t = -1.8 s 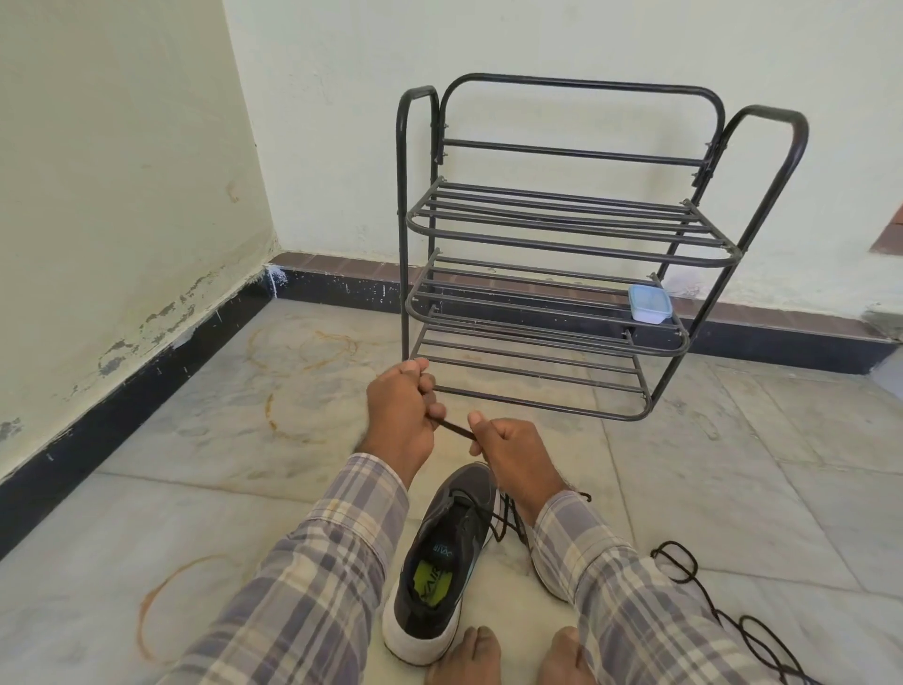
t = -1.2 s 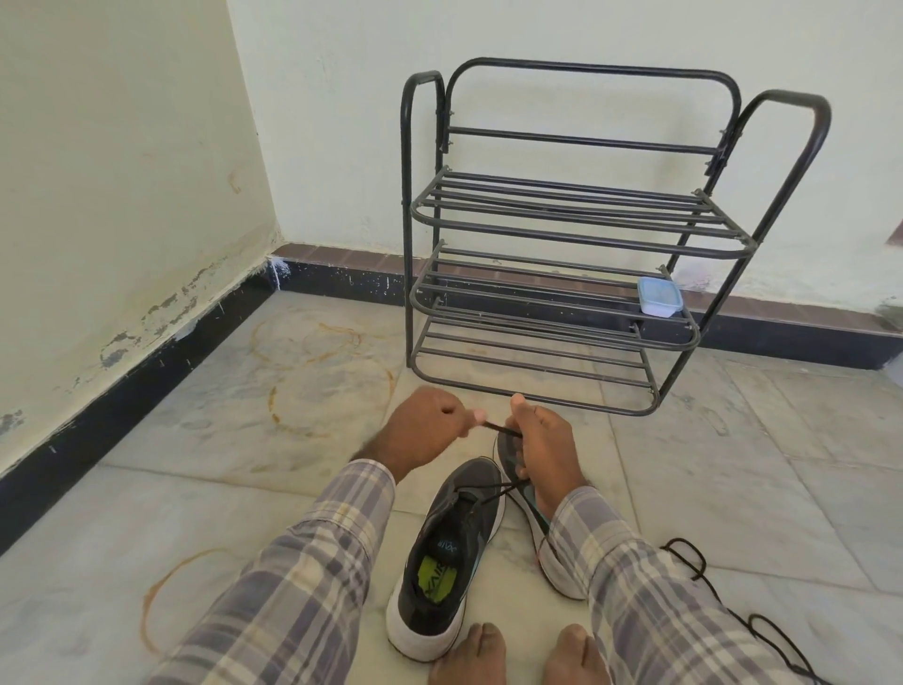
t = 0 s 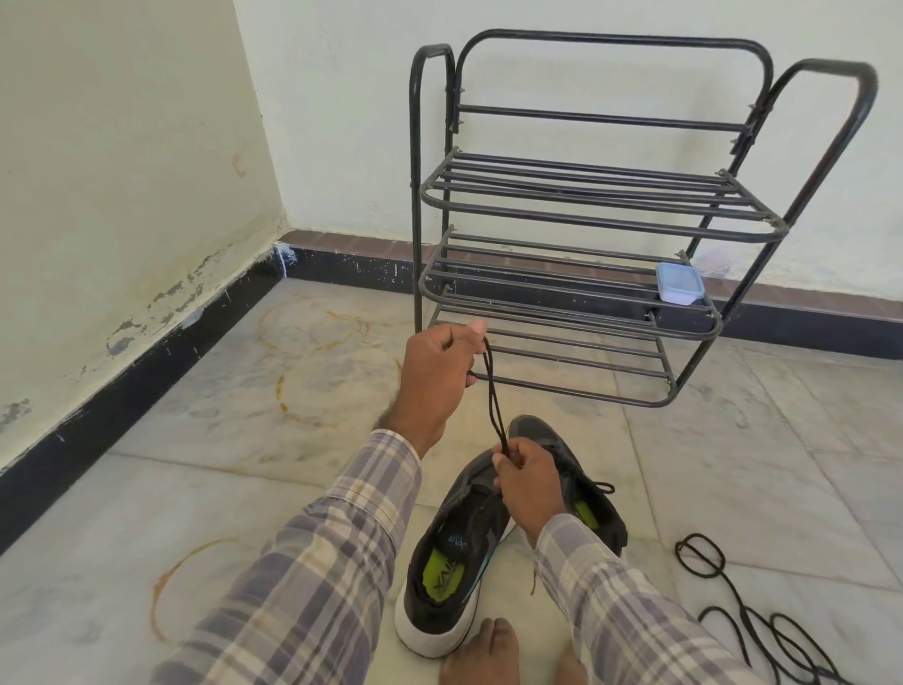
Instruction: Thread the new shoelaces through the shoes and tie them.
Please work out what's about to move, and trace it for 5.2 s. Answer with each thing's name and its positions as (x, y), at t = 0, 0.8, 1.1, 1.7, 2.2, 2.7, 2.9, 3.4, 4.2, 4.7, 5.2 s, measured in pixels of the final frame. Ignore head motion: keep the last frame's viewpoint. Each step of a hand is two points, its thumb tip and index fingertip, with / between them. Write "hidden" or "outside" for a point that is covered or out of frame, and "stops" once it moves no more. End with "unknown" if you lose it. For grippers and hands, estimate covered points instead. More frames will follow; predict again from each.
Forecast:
black shoelace: (494, 401) (491, 411) (493, 408) (481, 413) (466, 470) (461, 455) (466, 472) (492, 453) (481, 487) (467, 493) (464, 492)
left hand: (474, 325)/(484, 347) (465, 326)/(465, 352) (472, 332)/(470, 362) (470, 354)/(468, 376) (438, 437)/(447, 440) (447, 437)/(457, 429) (437, 445)/(444, 428) (460, 455)/(480, 442) (460, 468)/(448, 466) (447, 490)/(458, 505) (446, 492)/(462, 504)
right hand: (497, 455)/(491, 451) (502, 465)/(490, 481) (498, 464)/(492, 467) (535, 408)/(515, 411) (517, 494)/(511, 506) (454, 471)/(456, 438) (491, 473)/(479, 461) (510, 441)/(492, 448) (493, 490)/(484, 498) (478, 499)/(474, 506) (476, 492)/(474, 508)

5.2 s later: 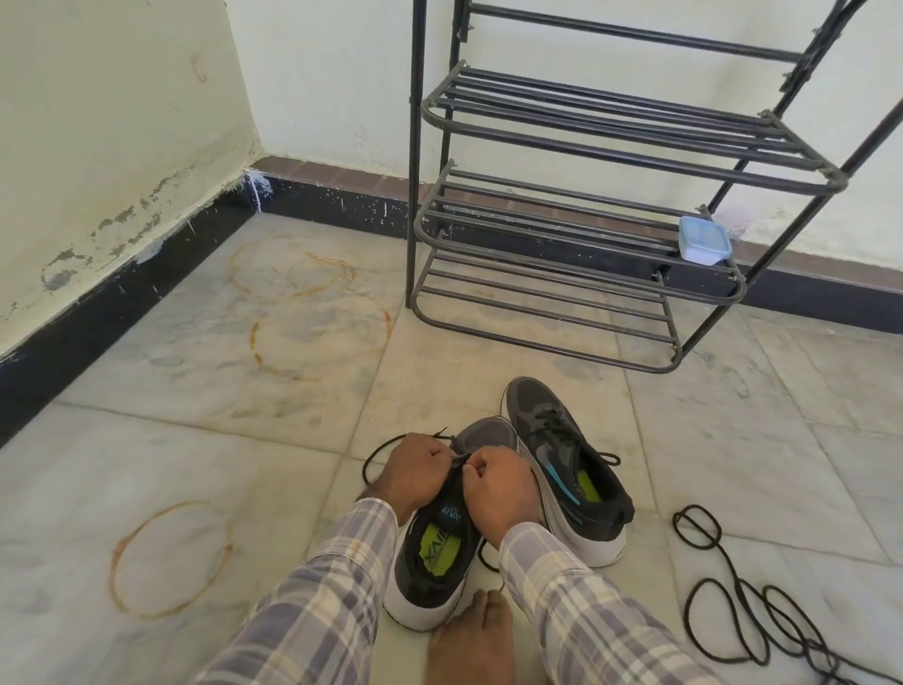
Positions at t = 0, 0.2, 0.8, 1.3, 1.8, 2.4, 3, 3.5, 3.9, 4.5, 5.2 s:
black shoelace: (460, 459) (460, 460) (458, 461) (461, 459) (431, 441) (455, 445) (454, 445) (411, 431) (408, 432) (396, 435) (416, 436)
left hand: (439, 459)/(457, 472) (438, 461)/(448, 480) (444, 460)/(455, 473) (451, 452)/(465, 458) (366, 391)/(374, 382) (422, 401)/(441, 412) (424, 455)/(427, 457) (423, 454)/(389, 463) (413, 451)/(394, 464) (364, 453)/(340, 464) (401, 390)/(399, 422)
right hand: (472, 460)/(470, 476) (470, 459)/(467, 473) (467, 459)/(462, 468) (464, 465)/(464, 469) (467, 470)/(467, 464) (477, 447)/(482, 431) (480, 426)/(487, 413) (438, 476)/(467, 426) (421, 517)/(452, 444) (476, 492)/(468, 451) (468, 479)/(481, 447)

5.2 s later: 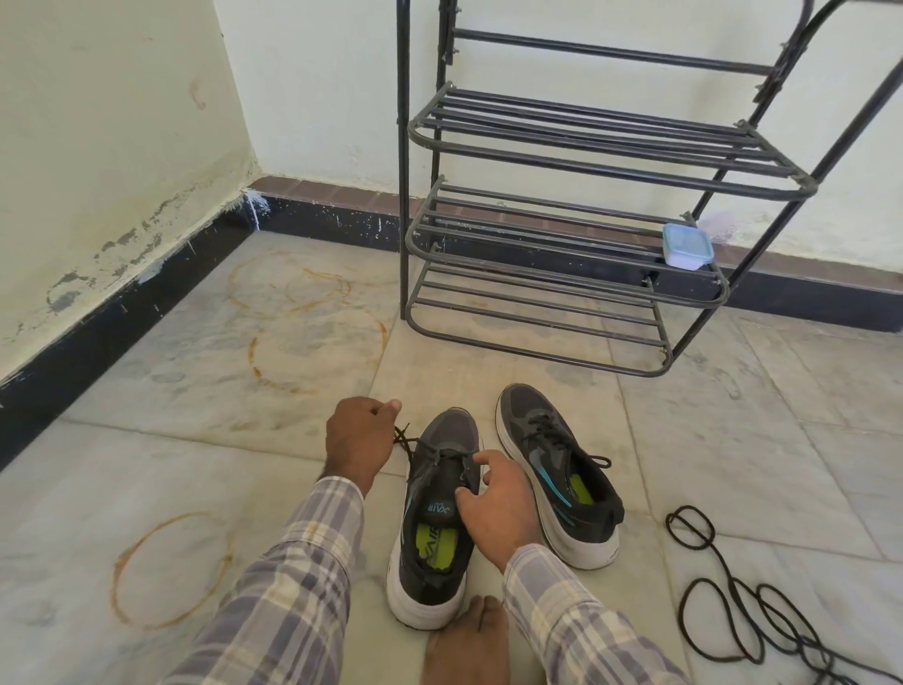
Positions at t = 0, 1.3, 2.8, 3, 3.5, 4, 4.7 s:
black shoelace: (409, 443) (431, 461) (446, 431) (443, 405) (427, 449) (457, 455) (390, 465)
left hand: (394, 399)/(392, 430) (419, 440)/(420, 429) (435, 414)/(462, 411) (421, 408)/(438, 400) (411, 407)/(425, 408) (442, 453)/(460, 444) (459, 452)/(465, 442)
right hand: (461, 484)/(473, 453) (436, 468)/(434, 464) (469, 397)/(469, 392) (474, 414)/(467, 408) (446, 452)/(470, 423) (474, 495)/(454, 473) (479, 497)/(460, 471)

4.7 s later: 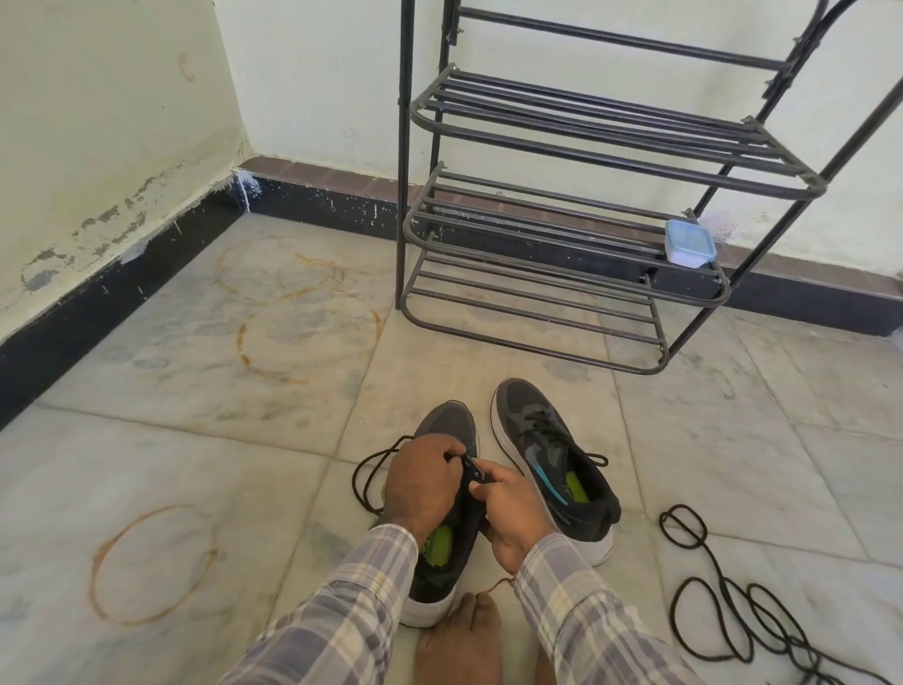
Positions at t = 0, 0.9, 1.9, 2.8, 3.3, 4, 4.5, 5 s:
black sneaker with green insole: (447, 520) (446, 522) (449, 517) (441, 515) (436, 518) (421, 516) (424, 518) (432, 521)
black shoelace: (384, 459) (379, 459) (486, 486) (472, 472) (471, 509) (422, 452) (450, 464) (451, 463)
left hand: (455, 447)/(461, 437) (450, 449)/(451, 452) (446, 465)/(435, 409) (435, 467)/(414, 420) (426, 459)/(418, 437) (393, 399)/(404, 420) (434, 457)/(444, 451) (435, 449)/(436, 459)
right hand: (474, 493)/(455, 466) (468, 495)/(449, 467) (501, 439)/(494, 451) (478, 479)/(502, 500) (487, 457)/(494, 454) (445, 475)/(445, 458) (458, 486)/(439, 475) (460, 485)/(438, 473)

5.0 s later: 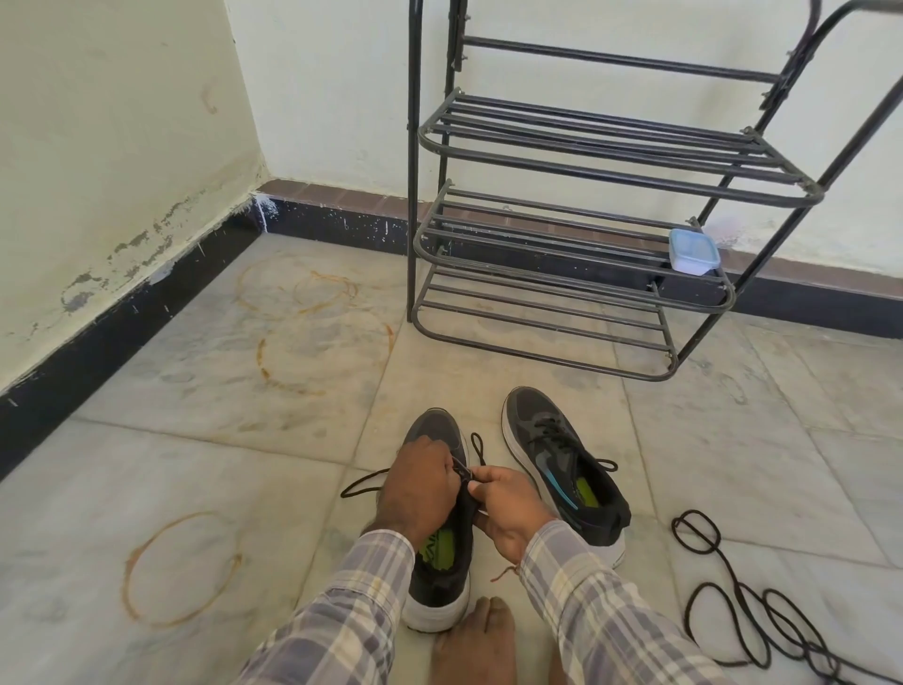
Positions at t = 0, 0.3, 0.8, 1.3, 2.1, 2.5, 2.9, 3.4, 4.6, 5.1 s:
black shoelace: (463, 469) (466, 472) (466, 471) (487, 490) (477, 497) (459, 472) (462, 476) (474, 485) (472, 445) (465, 469)
left hand: (447, 456)/(449, 465) (453, 459)/(453, 462) (455, 454)/(460, 451) (424, 473)/(418, 416) (416, 470)/(414, 426) (416, 476)/(418, 432) (417, 476)/(421, 432) (418, 472)/(419, 434) (417, 472)/(421, 462) (423, 473)/(420, 467)
right hand: (472, 491)/(451, 479) (472, 494)/(452, 478) (472, 485)/(456, 477) (516, 457)/(514, 463) (493, 513)/(495, 483) (463, 473)/(456, 473) (461, 486)/(461, 470) (483, 487)/(477, 466) (501, 325)/(477, 348) (441, 393)/(438, 427)

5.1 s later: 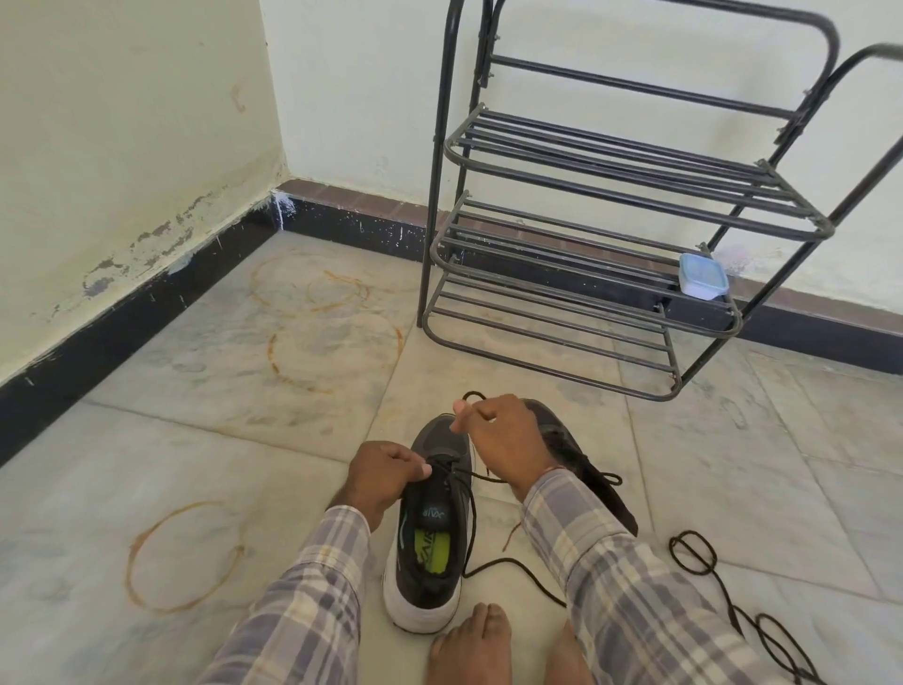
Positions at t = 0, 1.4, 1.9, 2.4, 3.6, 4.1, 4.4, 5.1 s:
black shoelace: (473, 475) (431, 469) (439, 462) (447, 463) (454, 468) (410, 441) (438, 470) (427, 478)
left hand: (429, 477)/(426, 471) (411, 480)/(420, 468) (417, 478)/(423, 467) (426, 470)/(437, 468) (410, 458)/(402, 470) (355, 401)/(371, 421) (430, 462)/(407, 478) (395, 473)/(393, 474)
right hand: (453, 398)/(449, 432) (434, 482)/(430, 478) (444, 467)/(437, 478) (445, 475)/(435, 481) (454, 476)/(448, 474) (448, 476)/(444, 475) (444, 479)/(435, 480) (461, 488)/(474, 483)

